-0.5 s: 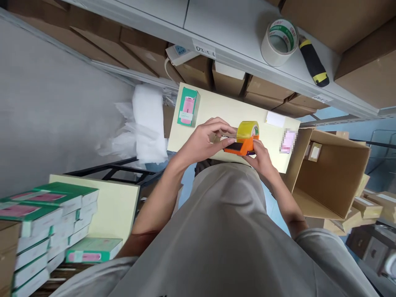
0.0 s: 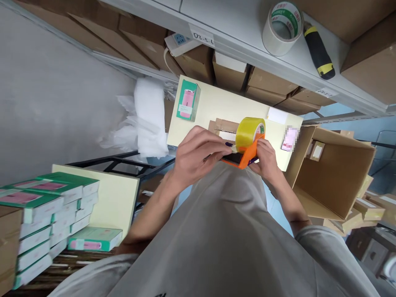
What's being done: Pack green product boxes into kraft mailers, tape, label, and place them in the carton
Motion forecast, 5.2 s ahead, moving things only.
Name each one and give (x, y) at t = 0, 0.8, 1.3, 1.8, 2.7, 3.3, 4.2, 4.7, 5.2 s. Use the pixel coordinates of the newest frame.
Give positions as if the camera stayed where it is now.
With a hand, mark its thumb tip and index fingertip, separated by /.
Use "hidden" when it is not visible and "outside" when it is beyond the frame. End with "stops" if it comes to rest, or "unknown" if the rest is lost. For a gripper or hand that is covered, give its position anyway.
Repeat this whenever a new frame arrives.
orange and blue tape dispenser: (247, 144) (244, 139) (238, 135) (239, 136) (285, 144) (277, 144) (271, 143) stops
small kraft mailer box: (223, 130) (223, 130) (223, 130) (228, 131) (238, 136) (237, 136) (233, 134) (233, 133) (229, 132)
left hand: (227, 153)/(230, 151) (204, 129)/(202, 129) (211, 128)/(211, 129) (217, 120)/(214, 115) (225, 119)/(224, 124) (223, 119)/(223, 118) (218, 129)/(216, 123) (222, 130)/(220, 127) (222, 134)/(209, 126)
right hand: (242, 156)/(243, 152) (239, 142)/(257, 142) (232, 139)/(250, 139) (232, 140)/(250, 141) (272, 147)/(285, 149) unknown

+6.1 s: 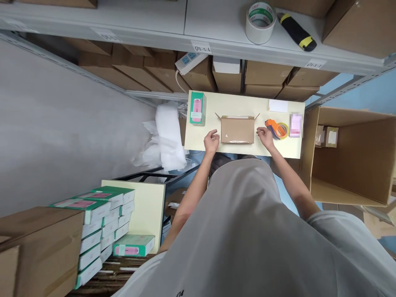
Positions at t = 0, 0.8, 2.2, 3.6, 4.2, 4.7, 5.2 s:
small kraft mailer box: (238, 130) (236, 125) (235, 131) (217, 142) (124, 230) (113, 243) outside
left hand: (218, 136)/(218, 131) (223, 136)/(218, 131) (229, 143)/(229, 139) (192, 151)/(192, 152) (118, 258)/(123, 255) (115, 263)/(116, 264) outside
right hand: (258, 131)/(256, 130) (257, 130)/(255, 132) (245, 126)/(244, 116) (242, 131)/(245, 133) (125, 203)/(141, 191) (108, 222)/(122, 213) outside

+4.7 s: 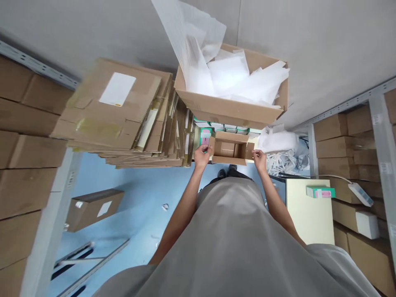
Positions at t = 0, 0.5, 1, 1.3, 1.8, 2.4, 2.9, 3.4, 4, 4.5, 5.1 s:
small kraft mailer box: (231, 148) (228, 139) (228, 139) (228, 139) (228, 139) (228, 139) (228, 139) (228, 139) (228, 139) (232, 151) (272, 194)
white foam sheet: (189, 41) (189, 41) (215, 62) (229, 62) (252, 54) (248, 142) (218, 147) (229, 146) (231, 147) (228, 150) (265, 189)
left hand: (211, 147)/(209, 148) (197, 124)/(187, 119) (202, 56)/(195, 56) (217, 47)/(211, 28) (214, 73)/(223, 72) (226, 158)/(239, 161) (221, 156)/(229, 154) (226, 154)/(230, 151) (227, 153)/(227, 150) (211, 150)/(208, 149) (250, 176)/(250, 174)
right hand: (252, 149)/(253, 153) (274, 129)/(273, 131) (253, 94)/(248, 84) (261, 70)/(254, 62) (270, 87)/(288, 24) (247, 164)/(245, 158) (235, 156)/(232, 153) (240, 153)/(234, 147) (243, 152)/(241, 150) (249, 156)/(248, 158) (281, 204)/(275, 207)

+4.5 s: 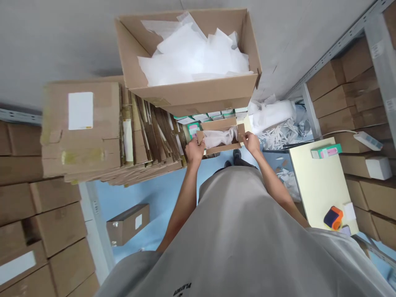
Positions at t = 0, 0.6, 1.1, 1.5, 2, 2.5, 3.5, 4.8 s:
small kraft mailer box: (220, 136) (273, 167) (322, 182) (339, 184) (336, 182) (331, 182) stops
green and pink product box: (326, 152) (326, 152) (326, 152) (326, 152) (326, 152) (326, 148) (335, 184) (321, 179)
white foam sheet: (220, 137) (266, 163) (312, 177) (332, 181) (333, 181) (333, 181) hidden hidden
left hand: (203, 141)/(200, 142) (250, 155)/(249, 154) (299, 165)/(298, 163) (318, 167)/(318, 166) (317, 157)/(316, 146) (317, 152)/(317, 149) (322, 173)/(333, 175) (319, 171)/(318, 172)
right hand: (243, 136)/(243, 138) (285, 173)/(281, 177) (323, 192)/(313, 193) (340, 197)/(329, 198) (339, 200)/(332, 200) (347, 205)/(340, 204) (333, 196)/(344, 189) (325, 189)/(323, 184)

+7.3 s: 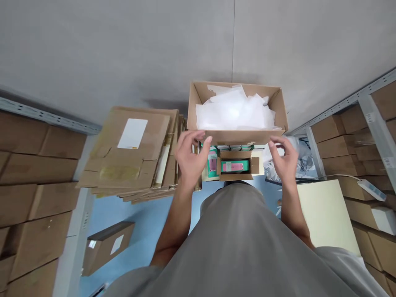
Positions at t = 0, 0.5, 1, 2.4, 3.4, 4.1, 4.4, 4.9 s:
white foam sheet: (228, 107) (228, 107) (238, 117) (246, 164) (242, 162) (236, 164) stops
left hand: (209, 138)/(206, 133) (232, 117)/(231, 113) (231, 116)/(229, 104) (230, 155)/(229, 155) (233, 165)/(234, 165) (232, 167)/(236, 164) (234, 165)/(236, 161) (230, 166)/(233, 161)
right hand: (269, 143)/(267, 140) (239, 111)/(243, 103) (228, 104)/(232, 105) (267, 170)/(273, 164) (245, 169)/(243, 160) (243, 167)/(238, 159) (241, 164)/(240, 162) (251, 163)/(250, 162)

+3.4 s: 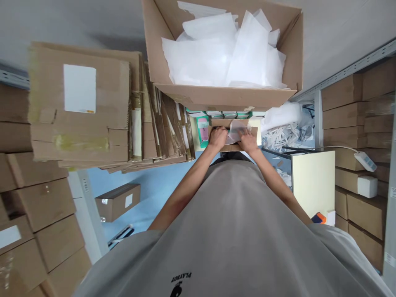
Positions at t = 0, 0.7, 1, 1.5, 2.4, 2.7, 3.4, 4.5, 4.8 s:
small kraft mailer box: (233, 135) (233, 135) (233, 135) (233, 136) (264, 154) (311, 177) (343, 212) (339, 206) (339, 207)
green and pink product box: hidden hidden hidden (233, 137) (256, 153) (296, 171) (326, 202) hidden hidden
white foam sheet: (236, 132) (229, 134) (229, 135) (232, 135) (254, 150) (291, 167) (320, 197) (320, 193) hidden
left hand: (226, 136)/(228, 135) (225, 137)/(230, 134) (227, 135)/(229, 130) (222, 136)/(226, 131) (235, 147)/(233, 147) (280, 159)/(278, 159) (316, 187)/(316, 187) (316, 186)/(322, 184) (316, 186)/(320, 184)
right hand: (240, 140)/(237, 130) (237, 137)/(232, 128) (235, 135)/(234, 132) (246, 134)/(246, 133) (276, 160)/(273, 161) (305, 183)/(299, 183) (323, 211)/(317, 212) (319, 205)/(324, 203) (322, 206)/(320, 204)

